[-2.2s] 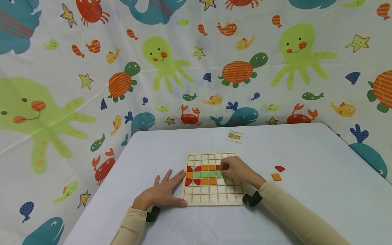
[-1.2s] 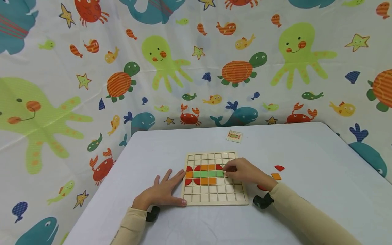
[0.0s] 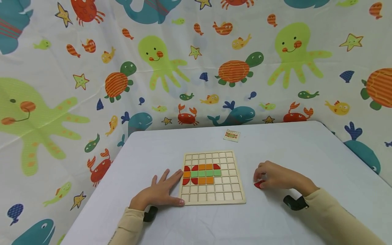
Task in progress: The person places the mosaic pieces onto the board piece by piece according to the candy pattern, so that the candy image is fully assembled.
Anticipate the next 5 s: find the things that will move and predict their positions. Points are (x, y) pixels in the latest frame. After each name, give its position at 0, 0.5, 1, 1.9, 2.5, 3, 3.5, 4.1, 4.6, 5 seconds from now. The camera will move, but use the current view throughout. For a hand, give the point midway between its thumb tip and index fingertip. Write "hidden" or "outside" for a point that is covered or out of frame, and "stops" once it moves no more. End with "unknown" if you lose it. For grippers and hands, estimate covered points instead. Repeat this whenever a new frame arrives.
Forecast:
red quarter-circle tile: (259, 184) (253, 182) (239, 174) (219, 174) (218, 178) stops
right hand: (254, 187) (250, 185) (235, 174) (216, 174) (215, 178) (214, 178) (214, 179) (214, 179) (214, 178) (226, 168)

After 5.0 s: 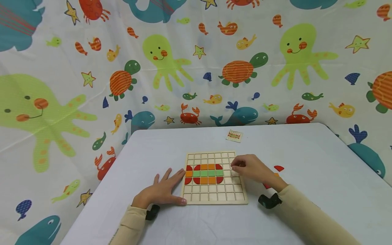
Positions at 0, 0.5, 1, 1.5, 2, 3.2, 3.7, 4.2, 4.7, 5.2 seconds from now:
red quarter-circle tile: (279, 168) (278, 167) (277, 167) (276, 166) (270, 160) (245, 158) (235, 158) (228, 164) (226, 166) (226, 167)
right hand: (229, 169) (255, 159) (275, 168) (275, 168) (268, 161) (242, 157) (231, 157) (225, 162) (222, 165) (223, 166)

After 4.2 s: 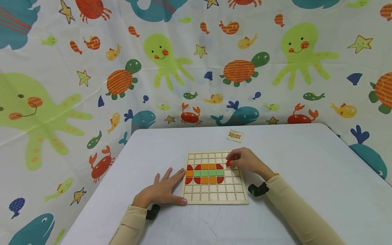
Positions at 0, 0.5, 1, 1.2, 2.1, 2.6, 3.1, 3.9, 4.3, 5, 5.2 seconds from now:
right hand: (225, 162) (223, 165) (224, 166) (224, 166) (240, 162) (229, 166) (224, 171) (225, 173) (240, 165) (271, 177) (273, 178)

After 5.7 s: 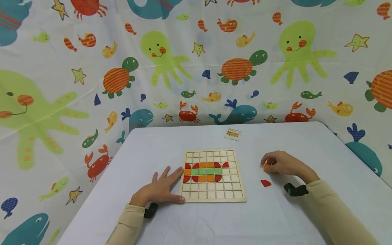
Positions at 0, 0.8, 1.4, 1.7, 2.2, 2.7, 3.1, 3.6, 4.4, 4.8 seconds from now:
orange square tile: (266, 167) (246, 160) (230, 155) (226, 164) (226, 170) stops
right hand: (261, 169) (243, 160) (229, 155) (224, 163) (224, 169) (224, 170) (224, 170) (225, 170) (256, 179) (263, 184)

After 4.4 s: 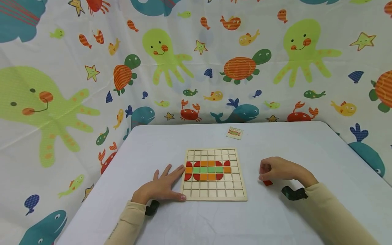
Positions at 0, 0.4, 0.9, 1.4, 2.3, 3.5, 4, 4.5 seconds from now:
red quarter-circle tile: (268, 182) (266, 180) (257, 173) (247, 169) (235, 170) (228, 176) stops
right hand: (258, 178) (264, 183) (254, 177) (244, 171) (232, 171) (230, 179) stops

